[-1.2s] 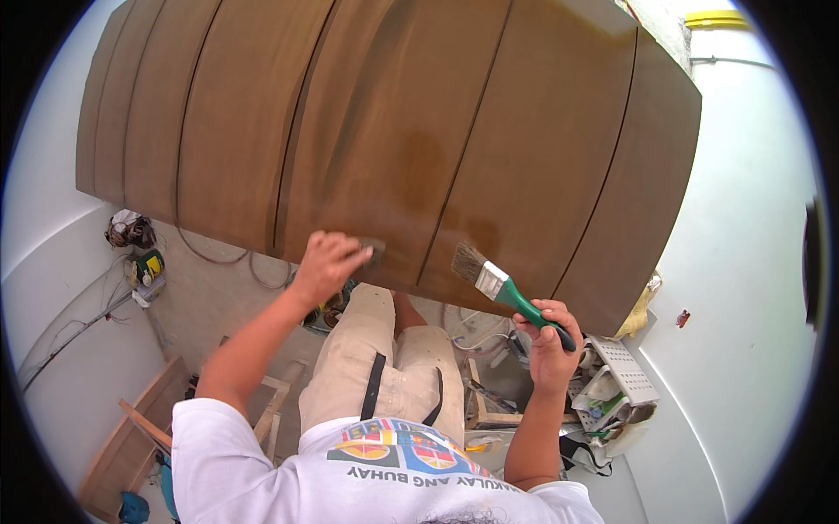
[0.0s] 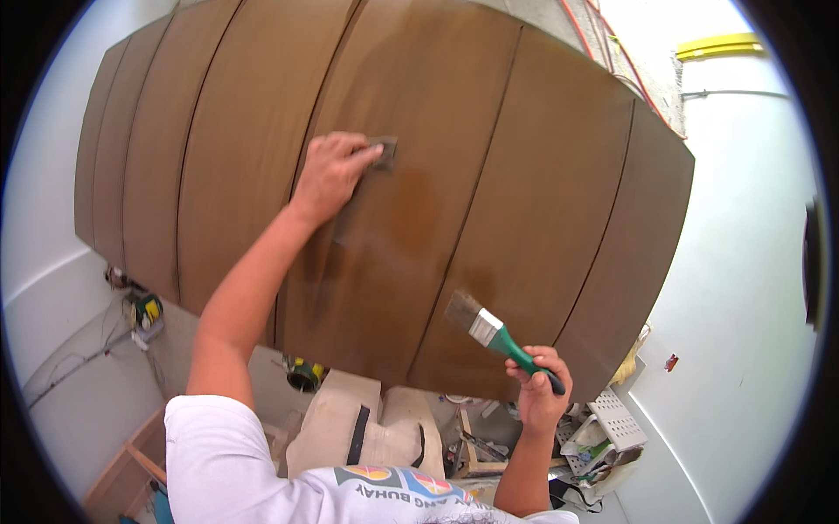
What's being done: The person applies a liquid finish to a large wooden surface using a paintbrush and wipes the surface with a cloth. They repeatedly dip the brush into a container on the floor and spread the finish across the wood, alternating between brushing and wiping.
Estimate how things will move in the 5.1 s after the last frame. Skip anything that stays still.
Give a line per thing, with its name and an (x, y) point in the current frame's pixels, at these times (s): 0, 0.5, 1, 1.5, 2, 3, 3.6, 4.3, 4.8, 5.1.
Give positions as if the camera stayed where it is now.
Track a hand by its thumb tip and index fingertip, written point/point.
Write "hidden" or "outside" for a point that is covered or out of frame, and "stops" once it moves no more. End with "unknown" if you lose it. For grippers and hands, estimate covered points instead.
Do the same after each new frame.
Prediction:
green-handled paintbrush: (502, 341) (499, 354) (499, 355) (501, 341) (492, 352) (491, 346) (499, 323) (490, 333) (485, 353) (487, 356)
small stained folded cloth: (379, 152) (353, 323) (401, 63) (378, 84) (317, 323) (360, 103) (397, 27) (335, 275) (327, 307) (335, 331)
left hand: (363, 164)/(380, 152) (335, 330)/(351, 320) (383, 66)/(400, 55) (353, 91)/(370, 77) (312, 334)/(322, 322) (341, 105)/(356, 89) (385, 19)/(400, 11) (320, 288)/(334, 274) (313, 325)/(325, 311) (322, 339)/(336, 326)
right hand: (540, 377)/(534, 359) (535, 384)/(529, 368) (536, 383)/(529, 369) (541, 370)/(532, 355) (530, 381)/(523, 364) (527, 377)/(522, 361) (533, 356)/(527, 343) (530, 368)/(523, 349) (522, 388)/(517, 369) (523, 388)/(518, 371)

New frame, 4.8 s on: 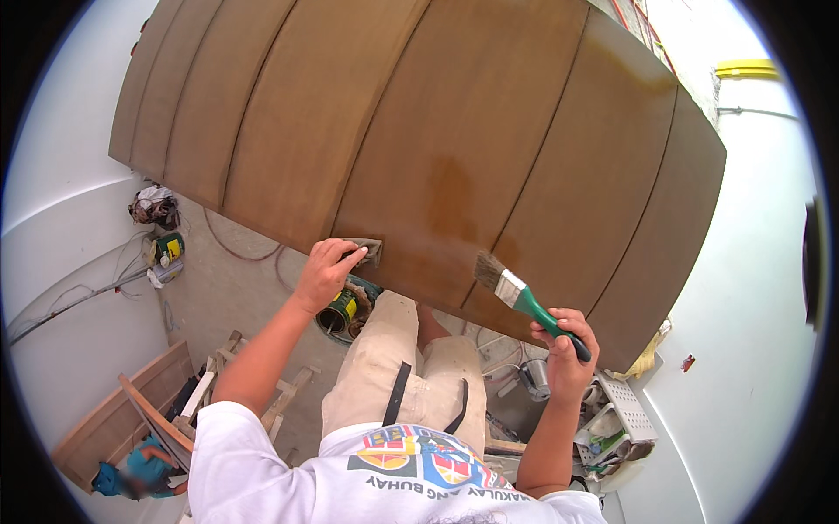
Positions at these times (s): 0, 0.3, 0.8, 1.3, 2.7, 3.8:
green-handled paintbrush: (527, 303) (528, 307) (545, 278) (548, 271) (552, 283) (534, 292)
small stained folded cloth: (364, 253) (369, 277) (470, 15) (481, 17) outside (396, 306)
left hand: (348, 271)/(362, 256) (355, 285)/(371, 273) (448, 14)/(468, 7) (464, 20)/(478, 12) outside (389, 318)/(401, 312)
right hand: (562, 341)/(556, 323) (562, 343)/(556, 326) (577, 316)/(571, 303) (578, 310)/(573, 295) (579, 322)/(574, 307) (567, 329)/(562, 313)

